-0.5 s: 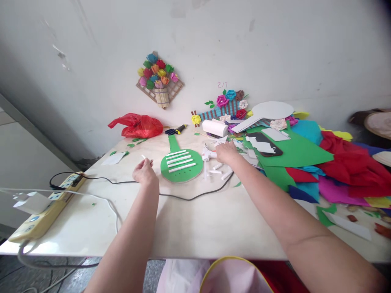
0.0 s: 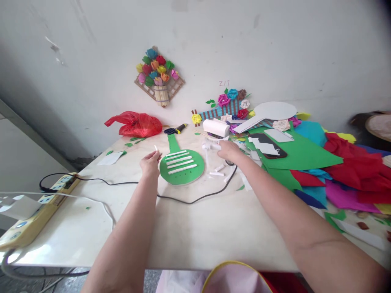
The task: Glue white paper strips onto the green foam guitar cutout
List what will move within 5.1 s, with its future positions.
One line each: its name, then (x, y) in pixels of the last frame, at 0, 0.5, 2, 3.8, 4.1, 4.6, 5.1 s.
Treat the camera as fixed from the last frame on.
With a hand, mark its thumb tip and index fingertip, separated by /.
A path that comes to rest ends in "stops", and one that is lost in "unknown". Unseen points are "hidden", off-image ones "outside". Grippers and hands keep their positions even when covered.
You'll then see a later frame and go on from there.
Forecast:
green foam guitar cutout: (178, 160) (179, 158) (183, 155) (195, 148) stops
white hot glue gun: (212, 148) (203, 144) (206, 133) (214, 131) (200, 135) (185, 138) (180, 139)
short white paper strip: (156, 149) (162, 148) (170, 147) hidden (153, 157) (158, 160) (158, 163)
left hand: (160, 150)/(158, 152) (164, 151)/(162, 151) (175, 149)/(171, 150) unknown
right hand: (218, 152)/(218, 148) (197, 151)/(200, 152) (202, 140)/(204, 139) (212, 139)/(215, 140) (197, 143)/(199, 145) (181, 146)/(187, 148) (177, 148)/(182, 150)

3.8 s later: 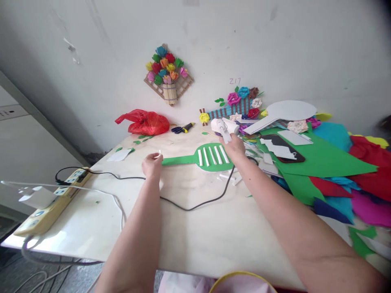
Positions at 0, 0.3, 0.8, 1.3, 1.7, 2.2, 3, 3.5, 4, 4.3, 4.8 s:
white hot glue gun: (223, 131) (208, 134) (193, 137) (188, 139) (189, 141) (189, 142) (186, 143) (191, 138) (196, 135) (196, 135) (192, 140)
right hand: (220, 139)/(224, 140) (204, 143)/(207, 145) (188, 145)/(194, 147) (184, 147)/(188, 150) (185, 151)/(188, 152) (185, 151)/(188, 154) (183, 153)/(186, 155) (187, 147)/(188, 148) (189, 143)/(192, 146) (189, 144)/(192, 146) (187, 148)/(189, 151)

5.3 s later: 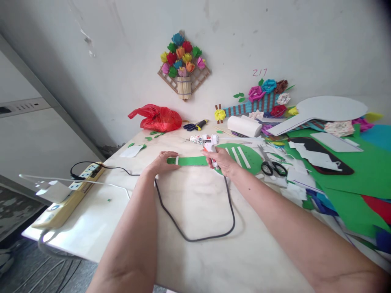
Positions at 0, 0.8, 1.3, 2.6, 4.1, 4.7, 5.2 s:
white hot glue gun: (208, 142) (204, 141) (200, 146) (199, 146) (203, 145) stops
short white paper strip: (177, 160) (171, 146) (173, 147) (175, 148) stops
left hand: (178, 166)/(179, 156) (170, 152)/(174, 139) (172, 153)/(175, 141) (176, 155)/(177, 143) stops

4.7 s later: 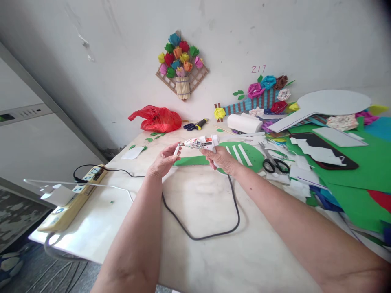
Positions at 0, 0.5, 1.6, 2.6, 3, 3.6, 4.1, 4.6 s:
short white paper strip: (177, 150) (176, 150) (172, 159) (175, 160) stops
left hand: (177, 158)/(179, 144) (177, 157)/(180, 144) (173, 165)/(174, 154) (174, 166)/(178, 157) stops

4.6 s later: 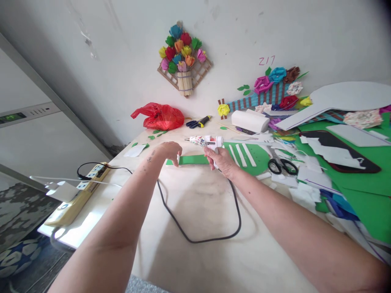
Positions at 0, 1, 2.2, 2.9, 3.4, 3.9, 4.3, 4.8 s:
white hot glue gun: (208, 142) (209, 141) (208, 141) (208, 141) (208, 141) (208, 141) (209, 138) (220, 130)
left hand: (177, 166)/(180, 157) (177, 163)/(178, 153) (176, 164)/(179, 156) (179, 158)/(178, 150) (177, 153)/(177, 148) (178, 156)/(176, 147) (179, 159)/(177, 149) (178, 146)/(176, 144)
right hand: (204, 147)/(207, 158) (205, 146)/(207, 155) (205, 147)/(206, 155) (204, 147)/(206, 155) (205, 147)/(206, 155) (204, 146)/(206, 155) (206, 143)/(207, 152) (213, 133)/(212, 140)

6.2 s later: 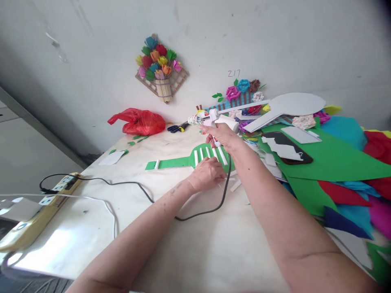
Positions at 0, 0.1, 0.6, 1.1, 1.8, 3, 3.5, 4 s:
white hot glue gun: (208, 119) (208, 115) (198, 128) (193, 134) stops
short white paper strip: (220, 179) (216, 173) (163, 153) (161, 159) (164, 163) (172, 166) (175, 166) (177, 169)
left hand: (222, 178)/(222, 180) (217, 174)/(217, 176) (166, 156)/(163, 151) (163, 161)/(162, 158) (165, 166)/(162, 158) (173, 170)/(169, 163) (173, 168)/(172, 166) (173, 170)/(174, 169)
right hand: (199, 125)/(203, 132) (199, 122)/(203, 130) (190, 133)/(193, 140) (187, 139)/(190, 145) stops

